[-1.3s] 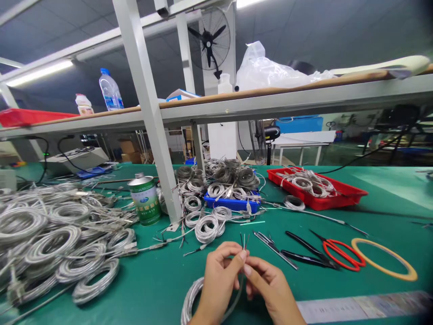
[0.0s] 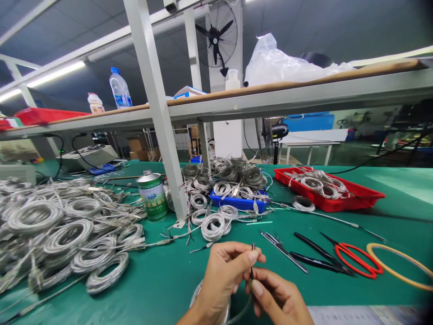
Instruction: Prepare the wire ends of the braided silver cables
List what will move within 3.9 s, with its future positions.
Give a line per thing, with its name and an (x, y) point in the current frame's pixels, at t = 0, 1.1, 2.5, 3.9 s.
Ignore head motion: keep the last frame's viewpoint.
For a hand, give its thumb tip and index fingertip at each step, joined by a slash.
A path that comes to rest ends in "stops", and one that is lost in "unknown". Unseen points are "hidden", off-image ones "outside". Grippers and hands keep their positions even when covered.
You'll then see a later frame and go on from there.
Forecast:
coiled braided silver cable: (198, 296) (220, 314) (215, 306) (225, 312)
left hand: (256, 250)/(261, 258) (263, 260)/(265, 267) (259, 260)/(262, 268) (257, 249)/(257, 251)
right hand: (252, 282)/(241, 279) (251, 272)/(257, 277) (251, 276)/(250, 281) (250, 283)/(245, 290)

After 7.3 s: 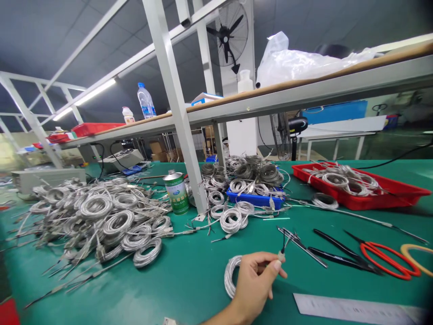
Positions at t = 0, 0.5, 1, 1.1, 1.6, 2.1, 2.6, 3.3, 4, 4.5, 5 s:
coiled braided silver cable: (233, 275) (234, 278) (235, 273) (236, 271) (240, 268) stops
left hand: (284, 261)/(288, 263) (283, 262)/(286, 263) (284, 263)/(286, 262) (285, 265)/(288, 263) (287, 269)/(294, 269) (287, 269)/(294, 269) (287, 268)/(295, 268) (287, 269)/(296, 270) (289, 273)/(298, 270) (291, 284)/(298, 282) (288, 277)/(301, 285)

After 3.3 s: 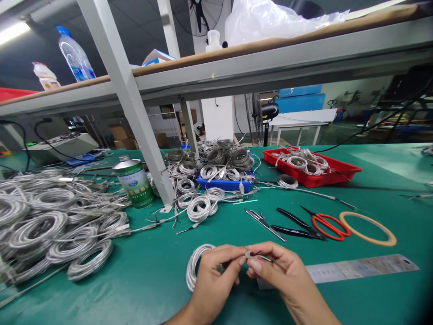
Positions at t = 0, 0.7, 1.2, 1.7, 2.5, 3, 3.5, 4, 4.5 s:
left hand: (247, 256)/(256, 255) (248, 260)/(257, 255) (250, 271)/(257, 267) (248, 264)/(259, 269) (238, 253)/(247, 255) (243, 257)/(245, 266) (243, 257)/(248, 261) (245, 257)/(251, 258) (243, 263)/(253, 245)
right hand: (252, 260)/(250, 252) (251, 264)/(252, 258) (250, 269)/(252, 269) (250, 265)/(249, 257) (253, 267)/(251, 256) (258, 255)/(257, 263) (255, 264)/(249, 260) (255, 262)/(254, 262) (280, 236)/(275, 229)

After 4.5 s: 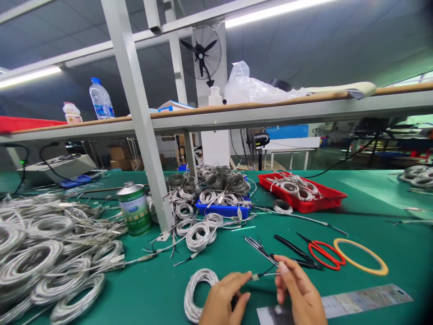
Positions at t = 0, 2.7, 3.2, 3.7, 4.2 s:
green metal can: (135, 209) (127, 245) (145, 246) (157, 265) (150, 256)
small silver screw cap: (129, 184) (115, 187) (137, 190) (154, 213) (158, 230)
left hand: (245, 297)/(254, 275) (142, 239)/(85, 205) (158, 241)/(106, 208) (172, 261)/(123, 224) (162, 265)/(130, 238)

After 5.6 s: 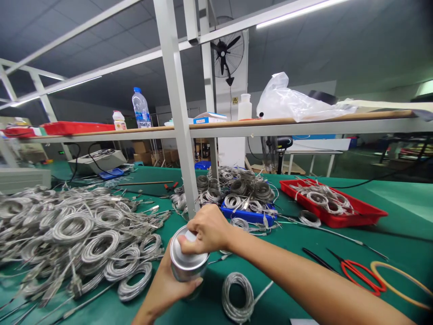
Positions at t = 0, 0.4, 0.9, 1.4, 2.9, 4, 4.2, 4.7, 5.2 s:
green metal can: (189, 260) (189, 258) (198, 264) (195, 264) (193, 258) (197, 260) stops
small silver screw cap: (189, 237) (195, 242) (203, 248) (199, 248) (203, 243) (248, 255) (253, 256) stops
left hand: (198, 271)/(184, 233) (205, 264)/(175, 233) (206, 276)/(189, 236) (206, 276)/(186, 236) (199, 268)/(181, 238) (198, 272)/(178, 242) (198, 273)/(180, 242) (199, 275)/(182, 239) (200, 276)/(185, 238)
right hand: (181, 240)/(197, 238) (180, 229)/(196, 233) (187, 261)/(202, 245) (194, 263)/(198, 251) (211, 251)/(199, 252) (205, 243)/(204, 243) (206, 243)/(206, 244) (206, 244)/(202, 244) (203, 249)/(201, 249)

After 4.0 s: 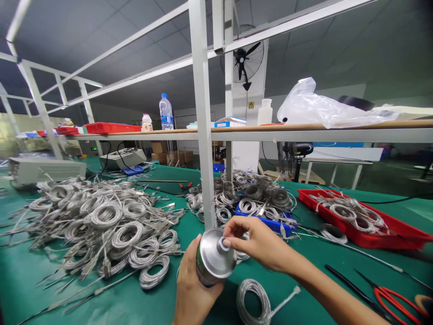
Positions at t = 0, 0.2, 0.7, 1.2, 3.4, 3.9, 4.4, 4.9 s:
green metal can: (215, 258) (216, 259) (215, 259) (214, 260) (209, 253) (216, 259) (218, 270) (217, 275)
thin light green stick: hidden hidden hidden hidden outside outside outside (267, 302)
left hand: (215, 270)/(199, 238) (215, 271)/(201, 238) (217, 274)/(202, 236) (218, 275)/(205, 235) (221, 263)/(197, 231) (217, 271)/(204, 238) (214, 276)/(216, 251) (215, 275)/(220, 264)

